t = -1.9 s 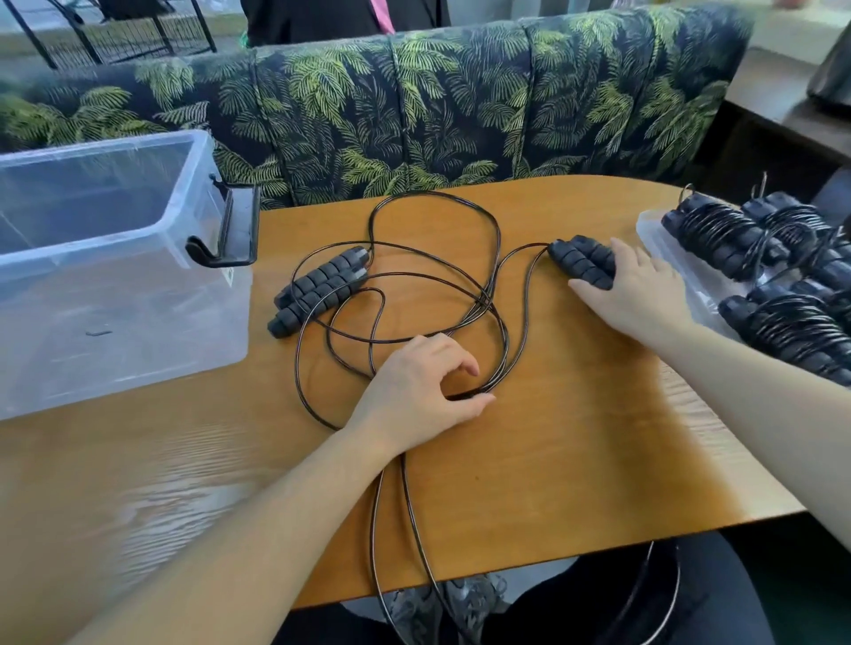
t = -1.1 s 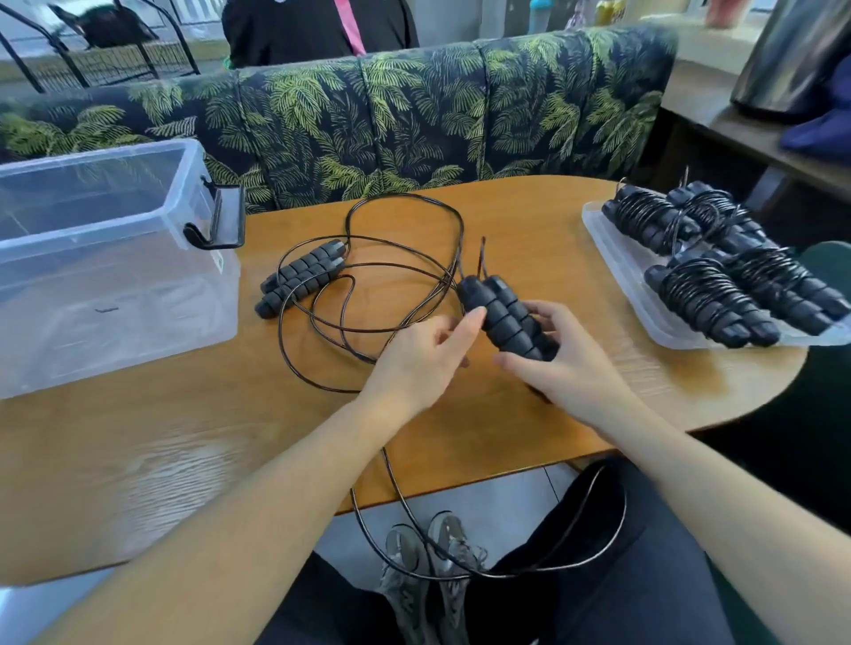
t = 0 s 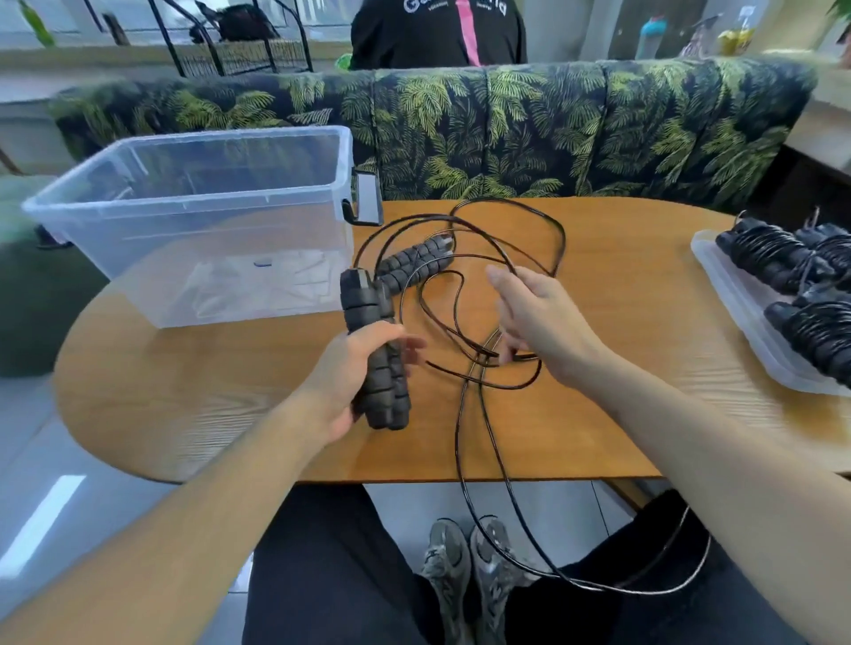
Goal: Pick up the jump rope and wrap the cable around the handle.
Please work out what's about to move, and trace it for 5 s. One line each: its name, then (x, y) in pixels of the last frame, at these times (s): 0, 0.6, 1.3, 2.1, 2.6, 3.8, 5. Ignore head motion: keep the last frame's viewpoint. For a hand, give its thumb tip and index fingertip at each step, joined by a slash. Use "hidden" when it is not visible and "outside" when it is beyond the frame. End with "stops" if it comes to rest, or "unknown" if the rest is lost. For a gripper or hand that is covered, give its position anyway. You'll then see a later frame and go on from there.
black jump rope with foam handles: (375, 350) (368, 349) (330, 368) (410, 320) (431, 289) (437, 258) (463, 296)
left hand: (407, 332)/(423, 340) (380, 315)/(395, 324) (365, 352)/(352, 358) (438, 311)/(426, 299) (462, 290)/(452, 283) (442, 254)/(443, 244) (460, 332)/(480, 339)
right hand: (489, 268)/(490, 295) (447, 279)/(407, 319) (506, 372)/(507, 364) (464, 405)/(464, 358) (471, 284)/(508, 224) (503, 252)/(482, 254) (520, 354)/(522, 372)

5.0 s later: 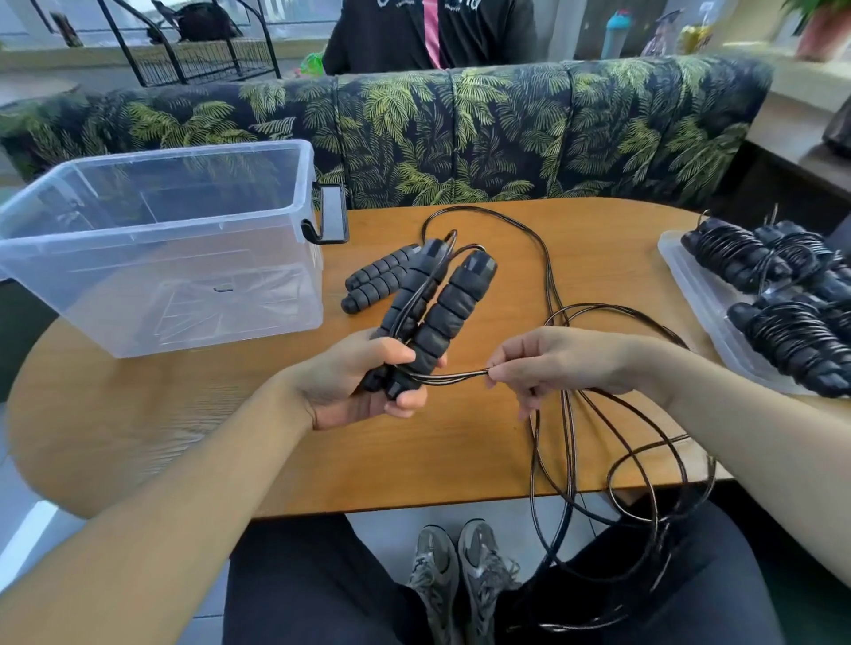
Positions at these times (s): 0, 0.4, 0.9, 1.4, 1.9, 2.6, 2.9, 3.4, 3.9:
black jump rope with foam handles: (428, 319) (465, 361) (448, 402) (405, 344) (364, 314) (384, 362) (419, 400) (406, 377) (385, 345)
left hand: (424, 359)/(447, 361) (429, 408)/(448, 379) (425, 423)/(424, 422) (406, 360)/(404, 357) (358, 342)/(366, 338) (355, 382)/(383, 375) (376, 417)/(388, 394) (391, 385)/(392, 347) (364, 353)/(384, 350)
right hand: (487, 375)/(491, 391) (491, 343)/(502, 351) (394, 339)/(422, 358) (404, 373)/(408, 371) (409, 365)/(414, 400) (412, 383)/(419, 379) (417, 365)/(429, 368) (388, 323)/(407, 358) (381, 374)/(364, 334)

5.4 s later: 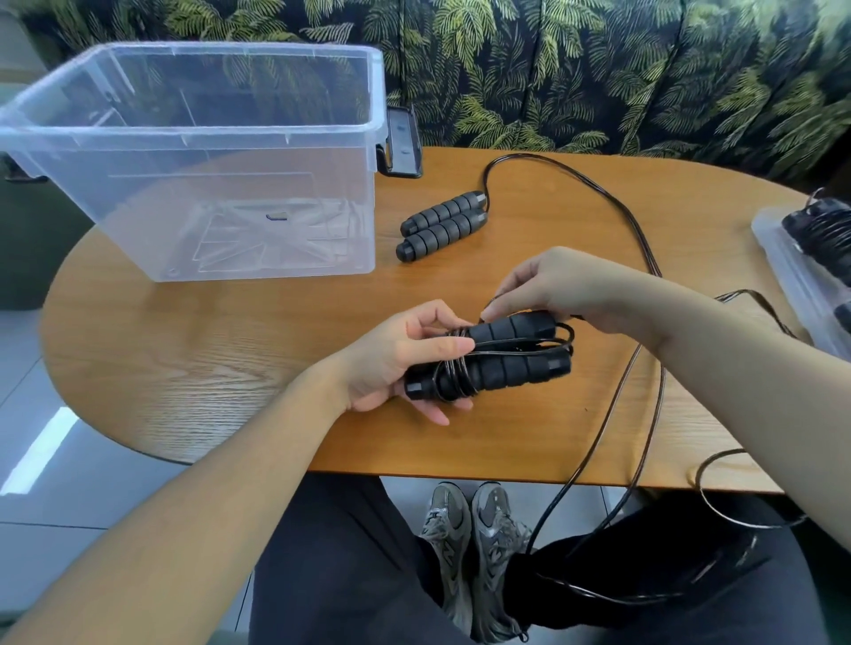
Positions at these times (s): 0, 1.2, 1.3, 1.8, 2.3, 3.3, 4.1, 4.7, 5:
black jump rope with foam handles: (488, 359) (429, 297) (424, 298) (447, 313) (488, 367) (451, 327) (417, 300) (479, 376) (475, 377)
left hand: (473, 351)/(472, 340) (410, 291)/(441, 299) (406, 290)/(441, 302) (423, 294)/(464, 305) (478, 360)/(468, 352) (445, 310)/(456, 310) (396, 285)/(434, 293) (471, 365)/(479, 358) (484, 360)/(500, 341)
right hand: (475, 321)/(490, 318) (475, 326)/(447, 313) (482, 324)/(469, 335) (513, 297)/(526, 308) (488, 319)/(499, 336) (474, 343)/(466, 341) (492, 344)/(498, 383) (468, 323)/(495, 336) (474, 299)/(492, 329)

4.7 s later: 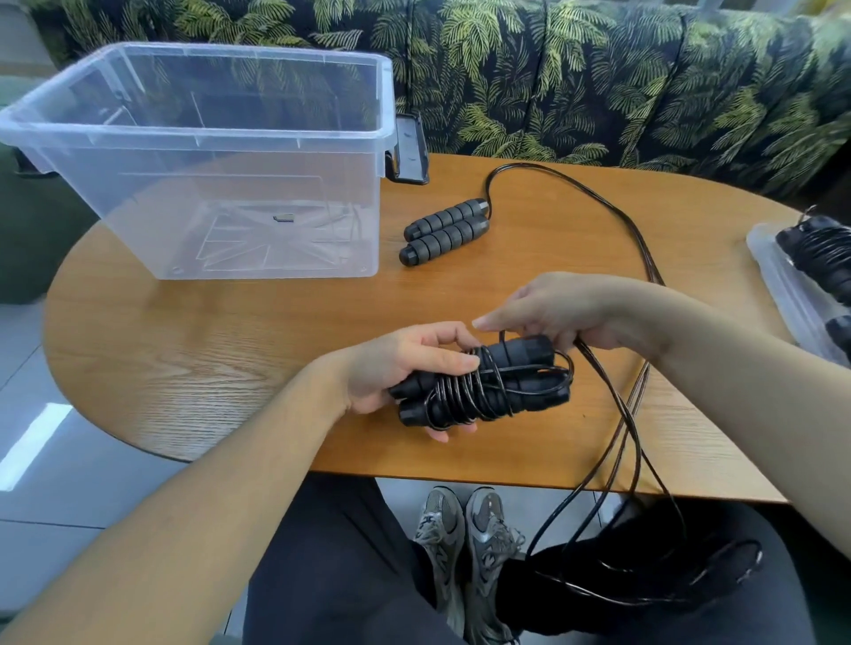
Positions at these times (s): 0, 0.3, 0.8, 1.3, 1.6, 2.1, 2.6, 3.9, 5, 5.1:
black jump rope with foam handles: (481, 382) (477, 383) (439, 338) (430, 342) (424, 348) (440, 375) (453, 389) (438, 354) (438, 363) (447, 366)
left hand: (475, 370)/(482, 364) (487, 365)/(502, 347) (430, 321)/(454, 315) (420, 299)/(465, 329) (423, 303)/(462, 347) (454, 348)/(475, 358) (483, 359)/(497, 344) (458, 309)/(449, 309) (471, 317)/(463, 317) (483, 326)/(475, 319)
right hand: (471, 329)/(497, 343) (478, 306)/(495, 335) (481, 316)/(498, 327) (492, 347)/(499, 355) (503, 352)/(520, 390) (495, 330)/(524, 337) (459, 315)/(465, 319) (528, 325)/(529, 307) (547, 372)/(539, 371) (553, 359)/(547, 363)

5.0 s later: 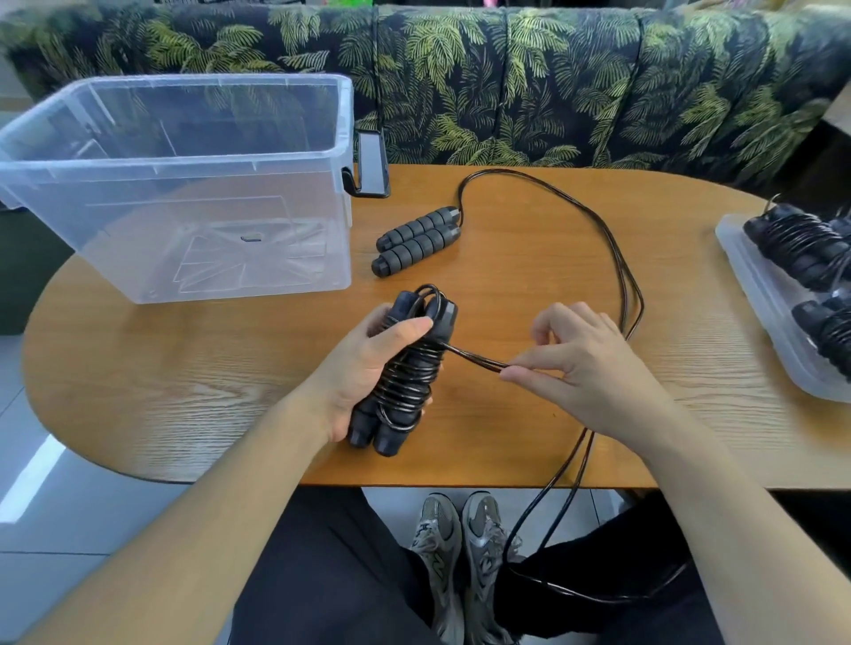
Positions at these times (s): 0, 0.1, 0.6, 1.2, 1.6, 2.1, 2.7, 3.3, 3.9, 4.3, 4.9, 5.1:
black jump rope with foam handles: (404, 371) (413, 373) (459, 383) (475, 398) (461, 386) (457, 389) (452, 390) (450, 388) (450, 393) (453, 393) (489, 389) (504, 389)
left hand: (430, 325)/(427, 324) (442, 333)/(437, 325) (502, 356)/(488, 337) (520, 372)/(505, 357) (496, 345)/(481, 345) (484, 339)/(480, 347) (469, 322)/(473, 355) (467, 345)/(472, 352) (488, 358)/(482, 354) (502, 362)/(497, 352) (537, 356)/(526, 348) (552, 354)/(539, 348)
right hand: (509, 373)/(506, 372) (515, 361)/(515, 364) (532, 328)/(532, 335) (558, 310)/(518, 303) (552, 337)/(542, 310) (533, 349)/(531, 311) (520, 349)/(522, 343) (519, 365)/(519, 340) (509, 360)/(516, 349) (507, 370)/(530, 362) (560, 370)/(560, 354) (572, 369)/(578, 334)

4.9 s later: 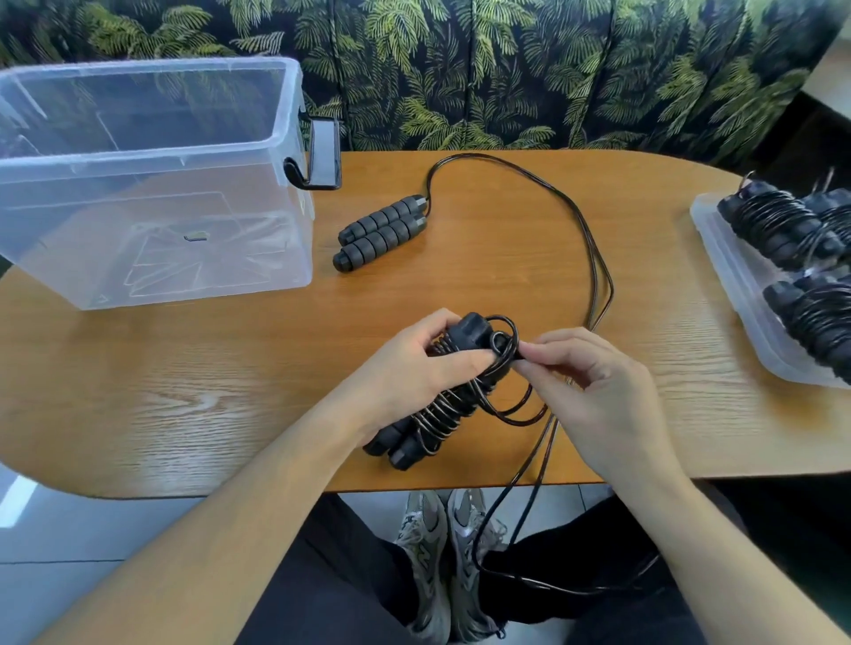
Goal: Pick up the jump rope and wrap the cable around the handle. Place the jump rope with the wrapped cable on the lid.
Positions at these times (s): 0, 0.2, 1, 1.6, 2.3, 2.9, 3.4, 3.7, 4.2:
black jump rope with foam handles: (440, 391) (450, 390) (499, 334) (546, 288) (726, 326) (743, 293) (715, 290) (725, 297) (725, 297)
left hand: (493, 353)/(483, 345) (508, 350)/(496, 344) (540, 362)/(500, 312) (578, 319)/(538, 265) (773, 307)/(724, 289) (804, 256)/(738, 258) (728, 280)/(715, 271) (578, 262)/(576, 259) (411, 258)/(416, 205)
right hand: (517, 366)/(514, 351) (529, 365)/(531, 329) (618, 294)/(607, 299) (624, 321)/(614, 321) (783, 286)/(751, 298) (821, 304)/(806, 286) (738, 311)/(741, 281) (628, 292)/(624, 275) (507, 259)/(500, 257)

